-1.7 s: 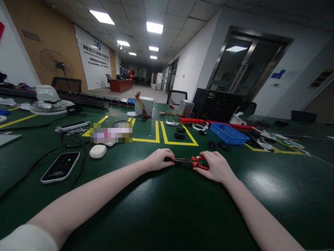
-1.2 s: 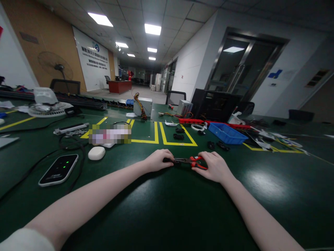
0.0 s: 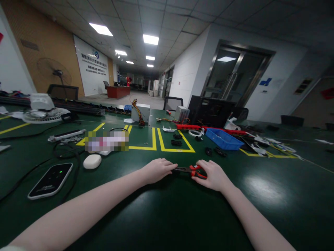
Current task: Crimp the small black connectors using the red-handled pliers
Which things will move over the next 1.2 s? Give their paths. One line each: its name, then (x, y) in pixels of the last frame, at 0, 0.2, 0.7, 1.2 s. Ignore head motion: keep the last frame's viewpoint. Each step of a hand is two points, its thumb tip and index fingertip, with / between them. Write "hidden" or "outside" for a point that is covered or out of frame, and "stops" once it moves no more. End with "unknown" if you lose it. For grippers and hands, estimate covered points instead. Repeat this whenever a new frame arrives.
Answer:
right hand: (193, 176)/(196, 168) (193, 176)/(196, 168) (197, 178)/(196, 165) (197, 171)/(191, 162)

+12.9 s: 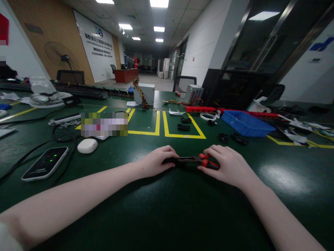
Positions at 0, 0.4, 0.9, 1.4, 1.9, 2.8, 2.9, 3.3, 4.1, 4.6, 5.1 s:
right hand: (200, 167)/(204, 156) (198, 168)/(202, 158) (198, 168)/(204, 161) (201, 158)/(203, 161) (204, 157)/(201, 156) (204, 156)/(202, 154) (204, 156)/(202, 154) (204, 156)/(203, 157) (206, 156)/(203, 155) (200, 163)/(204, 160) (199, 163)/(205, 161)

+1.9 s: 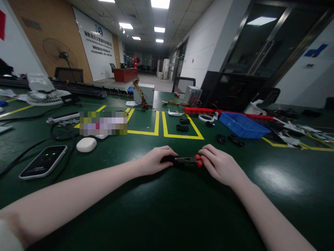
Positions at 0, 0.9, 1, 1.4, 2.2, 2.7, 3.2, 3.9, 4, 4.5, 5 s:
left hand: (172, 164)/(180, 157) (171, 165)/(179, 163) (171, 165)/(179, 163) (171, 165)/(179, 163) (172, 164)/(183, 159) (173, 163)/(182, 157) (173, 164)/(181, 157) (172, 164)/(182, 159) (172, 165)/(182, 159) (172, 165)/(177, 164) (173, 165)/(178, 163)
right hand: (201, 157)/(198, 156) (202, 156)/(200, 155) (202, 156)/(200, 154) (202, 156)/(201, 158) (203, 157)/(201, 155) (197, 163)/(201, 160) (197, 163)/(202, 161) (196, 165)/(202, 162) (197, 165)/(202, 160) (197, 163)/(200, 153) (196, 165)/(201, 159)

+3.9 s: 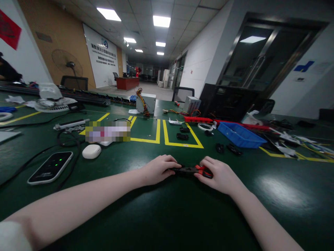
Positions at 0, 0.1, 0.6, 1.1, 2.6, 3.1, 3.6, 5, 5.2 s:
left hand: (173, 173)/(183, 167) (173, 173)/(183, 167) (173, 173)/(178, 172) (174, 173)/(179, 172) (128, 136)/(125, 118) (134, 137)/(129, 120) (182, 181)/(187, 172) (180, 172)/(181, 169) (179, 173)/(181, 170)
right hand: (196, 173)/(202, 171) (197, 173)/(201, 169) (197, 172)/(200, 162) (196, 173)/(200, 168) (202, 172)/(204, 161) (202, 171)/(204, 160) (201, 171)/(202, 156) (199, 163)/(200, 164) (199, 163)/(199, 165)

